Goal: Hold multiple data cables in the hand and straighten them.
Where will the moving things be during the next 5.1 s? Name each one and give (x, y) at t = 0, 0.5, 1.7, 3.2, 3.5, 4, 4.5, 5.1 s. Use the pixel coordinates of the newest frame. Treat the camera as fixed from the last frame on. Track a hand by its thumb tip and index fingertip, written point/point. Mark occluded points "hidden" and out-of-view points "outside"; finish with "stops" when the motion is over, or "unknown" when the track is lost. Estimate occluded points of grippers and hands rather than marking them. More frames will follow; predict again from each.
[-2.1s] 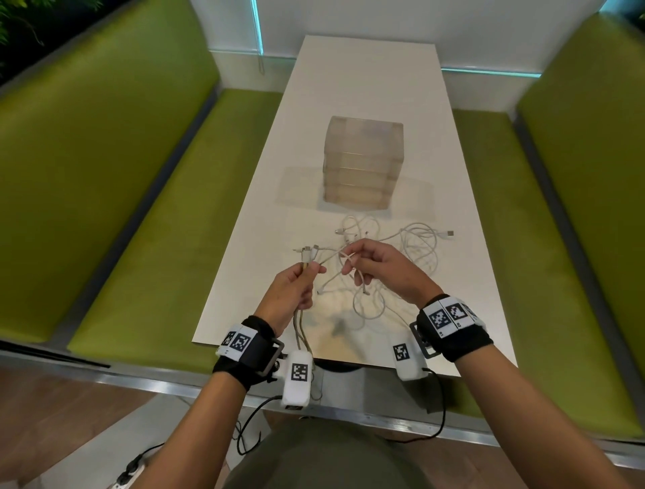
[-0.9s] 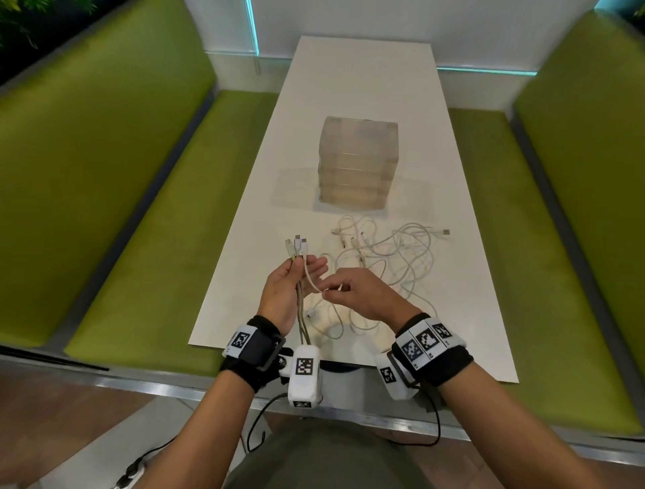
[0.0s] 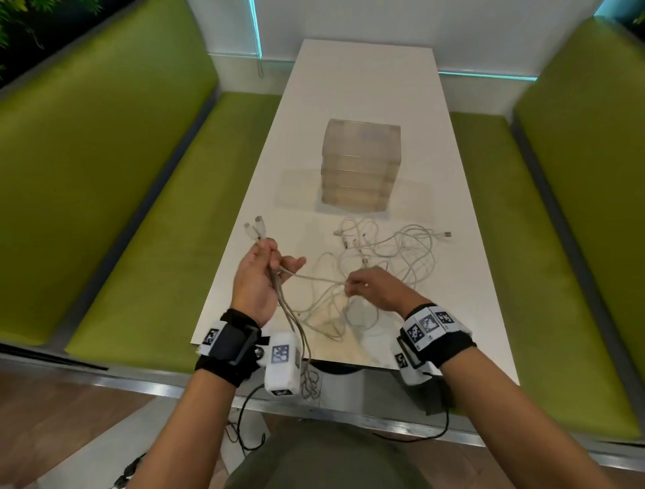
bundle of data cables: (269, 264) (306, 263) (310, 254) (294, 250) (252, 243) (311, 260) (275, 260) (304, 287)
white data cable: (333, 282) (333, 265) (336, 252) (330, 256) (311, 240) (333, 257) (322, 254) (329, 296)
left hand: (268, 241)/(279, 248) (322, 255)/(323, 263) (325, 248)/(320, 261) (306, 239)/(304, 248) (265, 228)/(263, 238) (330, 254)/(325, 265) (290, 250)/(294, 263) (325, 289)/(322, 299)
right hand: (343, 290)/(346, 296) (332, 239)/(330, 252) (334, 241)/(332, 244) (323, 258)/(326, 262) (354, 244)/(352, 253) (332, 251)/(330, 254) (360, 249)/(360, 244) (327, 274)/(317, 259)

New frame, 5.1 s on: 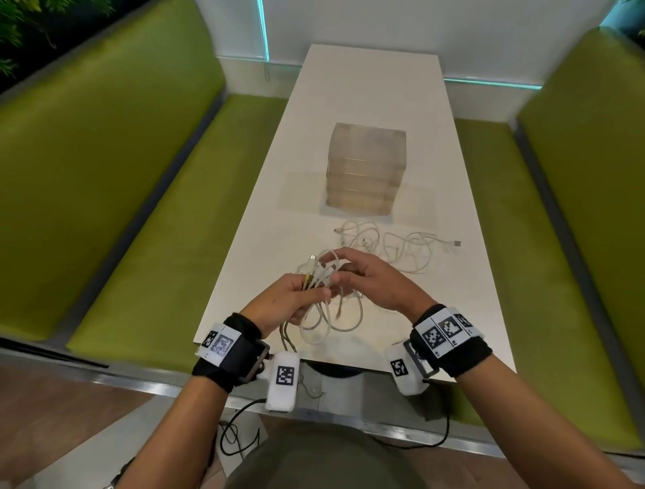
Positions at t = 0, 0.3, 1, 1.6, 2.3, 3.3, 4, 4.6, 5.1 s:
bundle of data cables: (308, 288) (279, 277) (279, 274) (279, 269) (273, 266) (287, 268) (322, 260) stops
white data cable: (333, 297) (328, 289) (328, 368) (313, 362) (322, 377) hidden hidden hidden hidden
white data cable: hidden hidden hidden hidden hidden (358, 277) (357, 260) (355, 258) (349, 261)
left hand: (329, 291)/(325, 300) (296, 264)/(305, 266) (289, 256)/(297, 267) (288, 252)/(294, 265) (282, 249)/(288, 262) (291, 249)/(298, 261) (338, 253)/(341, 256) (341, 259)/(343, 263) (337, 255)/(339, 258)
right hand: (331, 276)/(321, 261) (343, 288)/(343, 287) (345, 379)/(336, 361) (326, 383)/(329, 365) (353, 388)/(335, 381) (362, 297)/(365, 292) (360, 243)/(358, 240) (352, 243)/(351, 241) (345, 254)/(348, 248)

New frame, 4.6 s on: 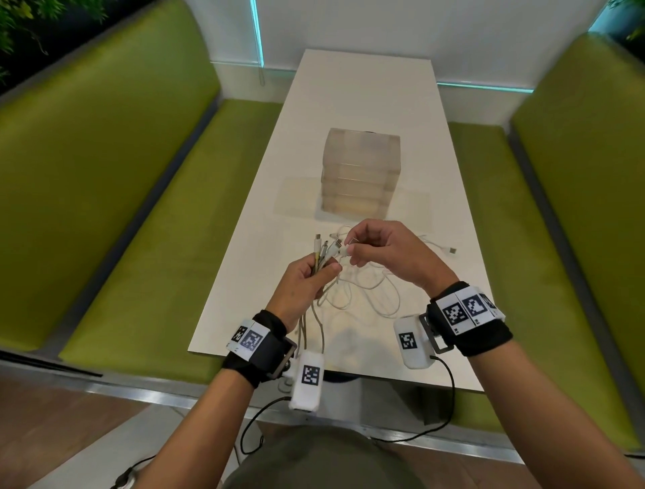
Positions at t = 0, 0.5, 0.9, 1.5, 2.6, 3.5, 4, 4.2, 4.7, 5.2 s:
bundle of data cables: (317, 270) (316, 268) (307, 267) (298, 267) (256, 248) (265, 246) (265, 249) (302, 258) (286, 255) (298, 264)
white data cable: (351, 264) (345, 268) (334, 271) (333, 272) (323, 262) (321, 249) (330, 254) (346, 248) (321, 257) (331, 252)
left hand: (336, 265)/(339, 269) (332, 261)/(334, 264) (320, 255)/(324, 259) (311, 249)/(318, 252) (249, 221)/(262, 233) (282, 228)/(276, 240) (278, 227)/(275, 245) (330, 241)/(324, 249) (308, 242)/(304, 248) (324, 258)/(321, 265)
right hand: (347, 250)/(346, 247) (341, 260)/(343, 255) (332, 266)/(329, 257) (335, 258)/(327, 257) (344, 266)/(351, 274) (343, 264)/(345, 270) (356, 249)/(352, 254) (337, 250)/(333, 255) (339, 268)/(343, 268) (322, 249)/(311, 229)

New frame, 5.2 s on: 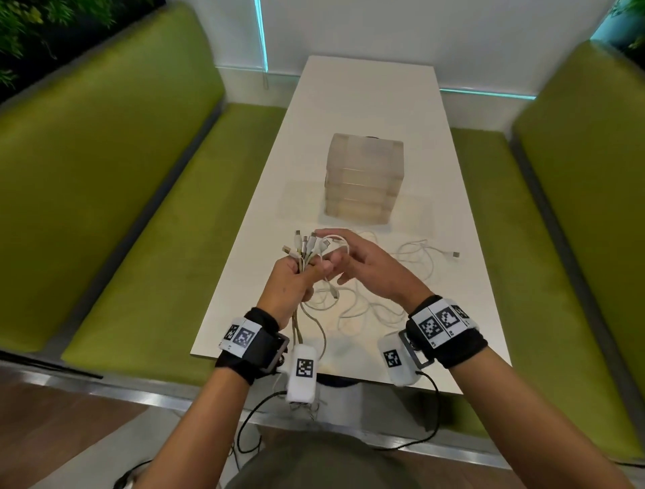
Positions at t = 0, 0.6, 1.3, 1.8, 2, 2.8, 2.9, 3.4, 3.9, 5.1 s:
bundle of data cables: (302, 268) (291, 271) (292, 272) (293, 274) (286, 272) (285, 271) (284, 272) (279, 277) (303, 274) (295, 274)
white data cable: (335, 257) (323, 362) (322, 376) (318, 367) (327, 380) hidden hidden hidden hidden hidden
white data cable: hidden hidden hidden hidden hidden (348, 308) (348, 308) (343, 299) (317, 279) (336, 264)
left hand: (328, 263)/(325, 270) (266, 232)/(306, 257) (277, 233)/(303, 262) (279, 233)/(307, 263) (271, 233)/(298, 262) (301, 251)/(297, 263) (304, 262)/(297, 265) (281, 263)/(294, 261) (285, 239)/(326, 251) (311, 252)/(312, 265)
right hand: (326, 254)/(316, 234) (327, 392)/(310, 364) (339, 404)/(328, 394) (341, 377)/(323, 370) (341, 390)/(339, 394) (349, 342)/(346, 341) (343, 310)/(341, 310) (357, 295)/(359, 294) (308, 284)/(317, 278) (342, 261)/(336, 274)

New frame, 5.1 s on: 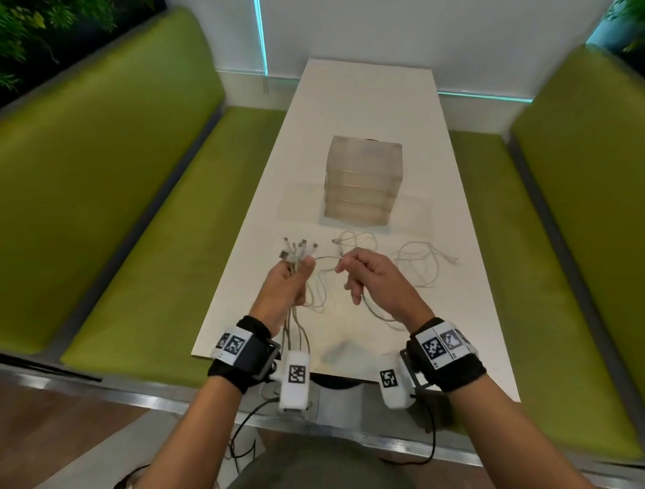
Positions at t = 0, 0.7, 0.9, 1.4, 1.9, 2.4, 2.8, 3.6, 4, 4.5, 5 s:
bundle of data cables: (295, 274) (234, 271) (278, 277) (313, 290) (253, 272) (322, 287) (269, 271) (295, 283) (305, 301) (279, 284) (282, 283)
white data cable: (338, 260) (320, 273) (332, 268) (341, 291) (327, 266) (353, 289) (328, 259) (336, 319) (337, 325) (327, 345) (314, 338)
left hand: (312, 252)/(313, 265) (225, 237)/(242, 258) (286, 248)/(296, 270) (326, 274)/(335, 282) (253, 243)/(264, 260) (343, 277)/(347, 282) (283, 256)/(282, 266) (312, 273)/(312, 275) (318, 300)/(324, 301) (296, 267)/(295, 274) (303, 272)/(301, 274)
right hand: (342, 261)/(336, 274) (359, 293)/(361, 303) (348, 280)/(345, 291) (328, 283)/(341, 301) (387, 282)/(384, 288) (343, 279)/(345, 272) (372, 267)/(371, 275) (351, 359)/(352, 350) (362, 345)/(342, 308) (338, 374)/(337, 368) (346, 359)/(337, 337)

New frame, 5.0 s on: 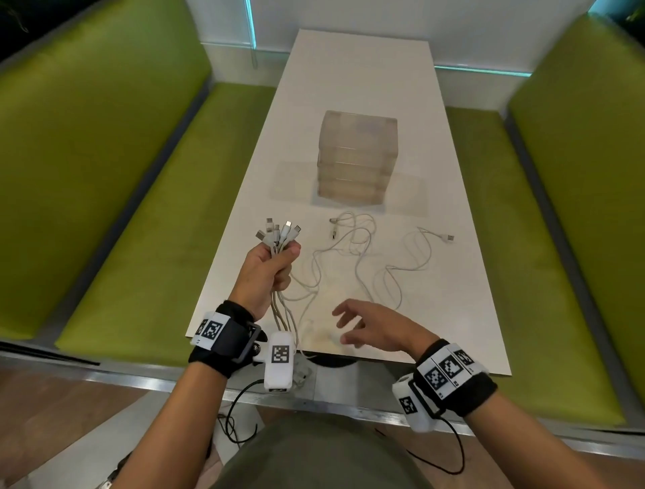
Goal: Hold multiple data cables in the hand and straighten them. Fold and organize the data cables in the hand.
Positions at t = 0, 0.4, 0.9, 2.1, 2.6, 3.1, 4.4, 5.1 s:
bundle of data cables: (274, 262) (271, 259) (257, 259) (215, 241) (282, 262) (277, 265) (297, 274) (296, 272)
white USB cable: (391, 270) (391, 270) (387, 267) (356, 265) (334, 276) (347, 275) (350, 300) (345, 299)
left hand: (295, 251)/(294, 253) (280, 240)/(289, 245) (263, 234)/(274, 245) (208, 214)/(223, 225) (297, 237)/(298, 246) (284, 246)/(295, 251) (324, 262)/(324, 268) (318, 261)/(319, 270)
right hand: (341, 338)/(332, 316) (330, 292)/(316, 290) (323, 261)/(323, 263) (355, 272)/(360, 283) (336, 257)/(328, 238) (320, 276)/(317, 286) (319, 264)/(321, 261) (327, 254)/(329, 255)

